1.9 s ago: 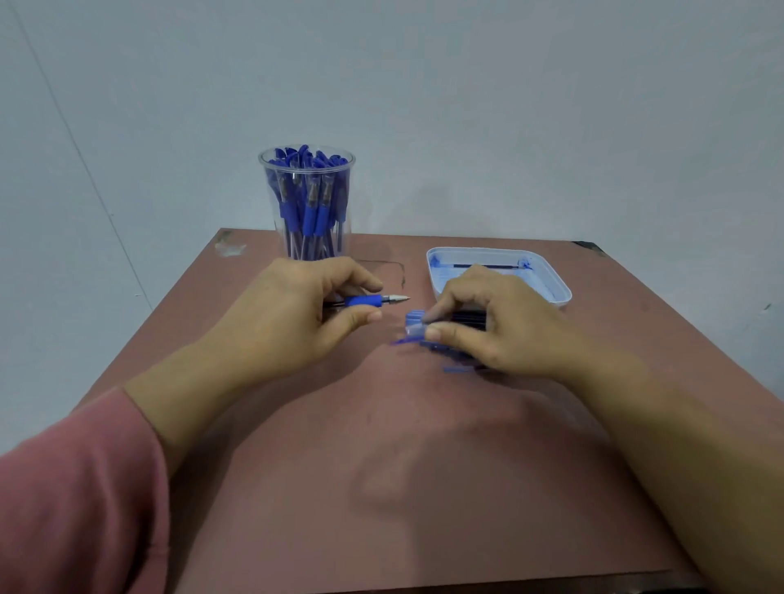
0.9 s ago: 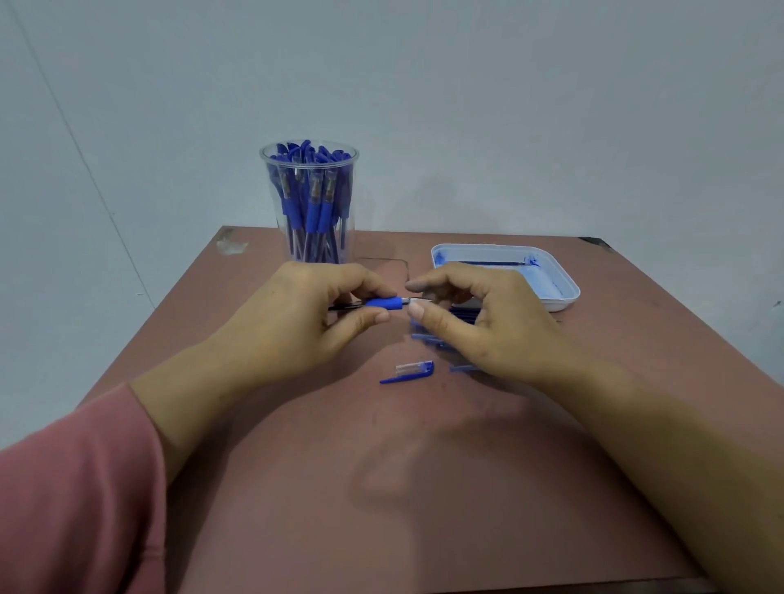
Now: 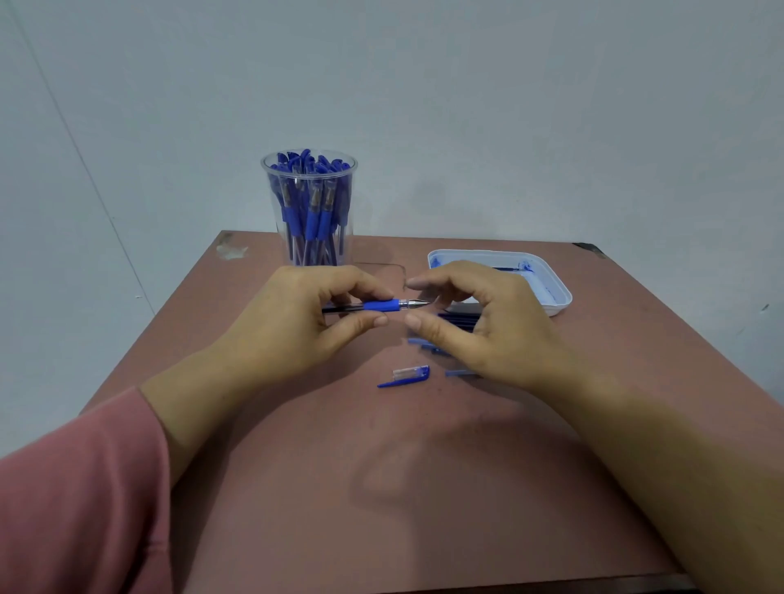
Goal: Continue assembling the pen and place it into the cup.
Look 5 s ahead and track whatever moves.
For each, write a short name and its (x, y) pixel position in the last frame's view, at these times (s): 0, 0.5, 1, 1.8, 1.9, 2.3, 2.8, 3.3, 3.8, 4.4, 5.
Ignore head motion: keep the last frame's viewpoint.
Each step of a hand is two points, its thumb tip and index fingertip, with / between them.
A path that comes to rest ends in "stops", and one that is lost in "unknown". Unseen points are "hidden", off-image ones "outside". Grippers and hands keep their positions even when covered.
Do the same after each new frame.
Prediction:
clear pen barrel with blue grip: (369, 306) (369, 309) (344, 295) (365, 303) (365, 306) (369, 312) (358, 303) (358, 304) (358, 301) (360, 301) (374, 324)
metal cone pen tip: (415, 304) (411, 307) (403, 354) (402, 360) stops
blue ink refill: hidden hidden (385, 293) (414, 300) (416, 301) (444, 308) (468, 319) (458, 340) hidden hidden hidden
blue ink refill: (505, 268) (505, 268) (505, 268) (505, 268) (505, 268) (505, 268) (505, 268) (505, 268) (481, 268) (487, 273) (487, 273)
blue ink refill: (466, 374) (466, 374) (466, 374) (466, 374) (466, 374) (466, 374) (466, 374) (466, 374) (466, 374) (466, 374) (564, 475)
left hand: (387, 316)/(393, 295) (383, 318)/(389, 300) (358, 304)/(365, 289) (377, 314)/(387, 296) (380, 316)/(389, 297) (378, 322)/(386, 304) (366, 314)/(375, 297) (369, 315)/(376, 297) (371, 312)/(379, 294) (372, 313)/(380, 296) (384, 333)/(393, 316)
right hand: (406, 312)/(404, 285) (404, 309)/(400, 307) (406, 342)/(392, 345) (430, 306)/(429, 297) (434, 310)/(433, 289) (447, 313)/(436, 290) (464, 319)/(449, 313) (458, 331)/(446, 316) (481, 274)/(468, 263) (461, 275)/(456, 255) (495, 465)/(474, 437)

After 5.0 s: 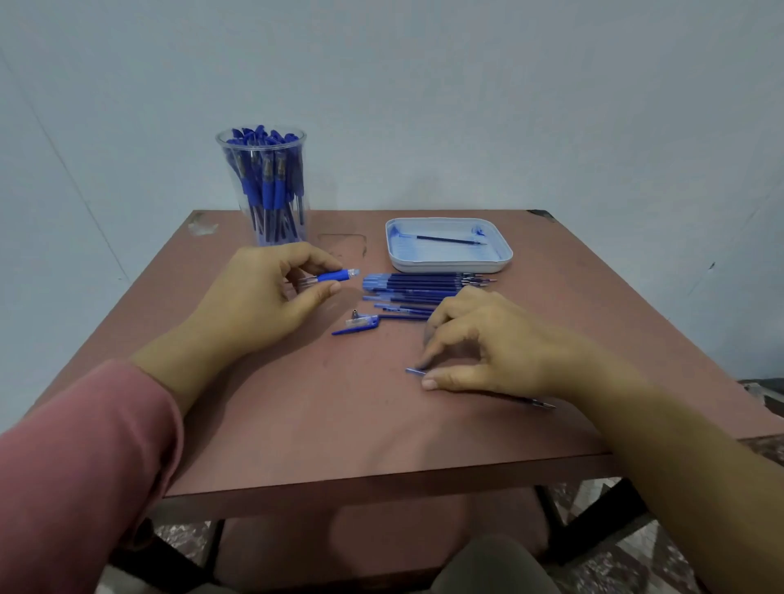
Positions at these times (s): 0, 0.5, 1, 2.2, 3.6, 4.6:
clear pen barrel with blue grip: (325, 278) (322, 279) (322, 280) (322, 276) (310, 262) (326, 275)
blue ink refill: (442, 239) (442, 239) (442, 239) (436, 236) (399, 254) (375, 269)
blue ink refill: (480, 389) (445, 327) hidden hidden hidden hidden
left hand: (334, 286)/(341, 270) (331, 287)/(337, 271) (332, 289)/(338, 273) (330, 284)/(337, 269) (328, 266)/(332, 252) (338, 283)/(345, 267)
right hand: (420, 382)/(411, 367) (424, 342)/(421, 335) (412, 312)/(402, 299) (448, 233)/(446, 237) (414, 259)/(396, 251) (391, 274)/(383, 266)

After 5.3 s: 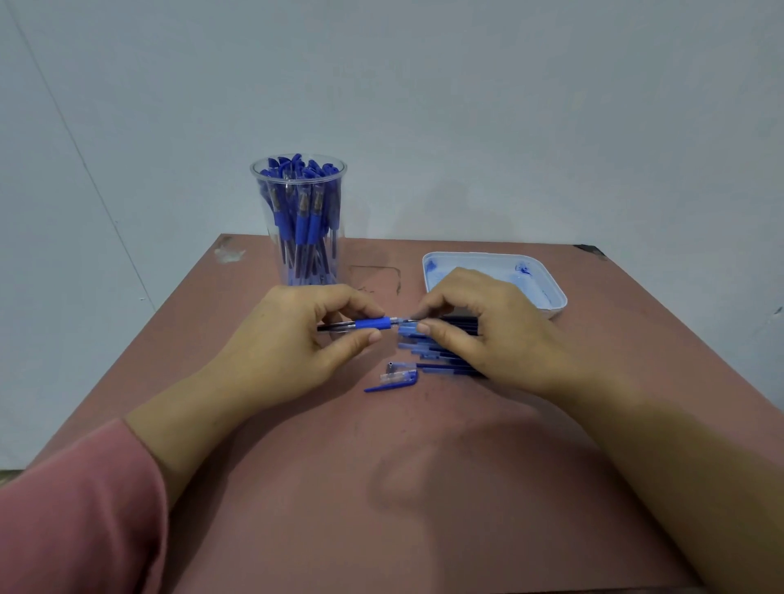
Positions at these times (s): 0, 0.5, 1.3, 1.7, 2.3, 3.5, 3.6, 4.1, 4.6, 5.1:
clear pen barrel with blue grip: (363, 325) (327, 304) (330, 306) (341, 311) (344, 307) (356, 319) (356, 319) (357, 319) (344, 311) (328, 303)
clear pen cap with blue clip: (394, 381) (394, 381) (394, 381) (394, 381) (394, 381) (394, 381) (394, 381) (394, 381) (394, 381) (403, 336)
metal cone pen tip: (392, 367) (392, 367) (385, 361) (413, 297) (412, 294) (401, 317) (400, 315) (395, 316) (385, 310) (370, 299)
blue ink refill: (402, 321) (370, 301) (373, 302) (384, 306) (390, 299) hidden hidden hidden hidden hidden
left hand: (375, 333)/(384, 315) (343, 314)/(347, 301) (346, 315)/(348, 301) (353, 318)/(357, 306) (361, 317)/(365, 301) (371, 327)/(379, 310) (372, 326)/(379, 309) (375, 325)/(381, 308) (360, 321)/(365, 308) (345, 312)/(347, 297)
right hand: (420, 322)/(410, 316) (389, 357)/(369, 352) (385, 353)/(367, 354) (418, 294)/(404, 289) (414, 295)/(403, 284) (396, 324)/(391, 295) (399, 314)/(397, 308) (395, 312)/(400, 318) (383, 343)/(388, 295) (391, 345)/(392, 334)

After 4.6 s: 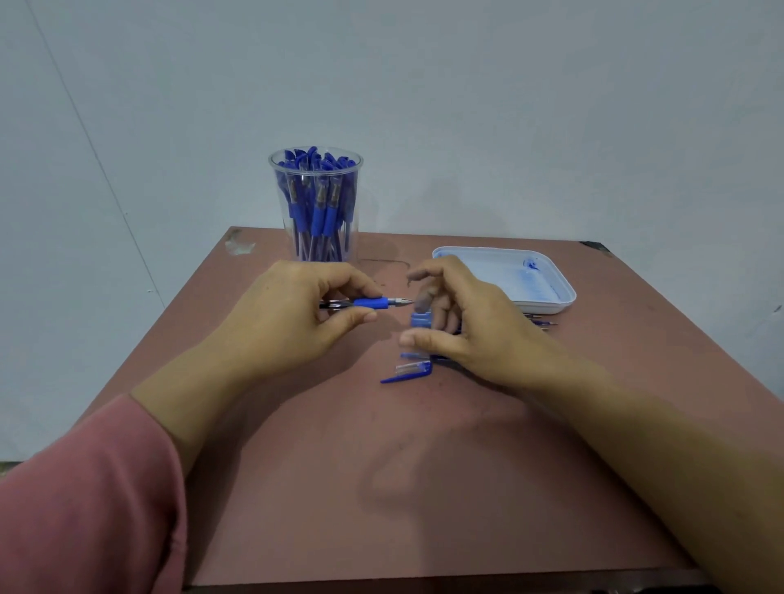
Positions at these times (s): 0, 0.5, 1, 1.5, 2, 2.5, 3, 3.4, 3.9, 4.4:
clear pen barrel with blue grip: (360, 303) (345, 294) (372, 313) (379, 317) (406, 306) (439, 186) (368, 104) (347, 115) (314, 149) (315, 214)
clear pen cap with blue clip: (409, 371) (419, 327) (421, 312) (414, 316) (457, 285) (511, 176) (424, 74) (388, 61) (318, 85) hidden
metal cone pen tip: (402, 301) (387, 290) hidden hidden hidden hidden hidden hidden hidden hidden
left hand: (376, 312)/(381, 299) (362, 303)/(365, 288) (386, 322)/(396, 304) (388, 324)/(401, 307) (380, 364)/(348, 297) (384, 372)/(348, 306) (377, 370)/(352, 301) stops
right hand: (399, 334)/(405, 286) (408, 336)/(408, 325) (410, 316)/(404, 301) (409, 316)/(405, 300) (444, 292)/(441, 285) (484, 179)/(486, 167) (411, 82)/(430, 58) (382, 76)/(402, 35) (327, 106)/(316, 73) (318, 186)/(314, 155)

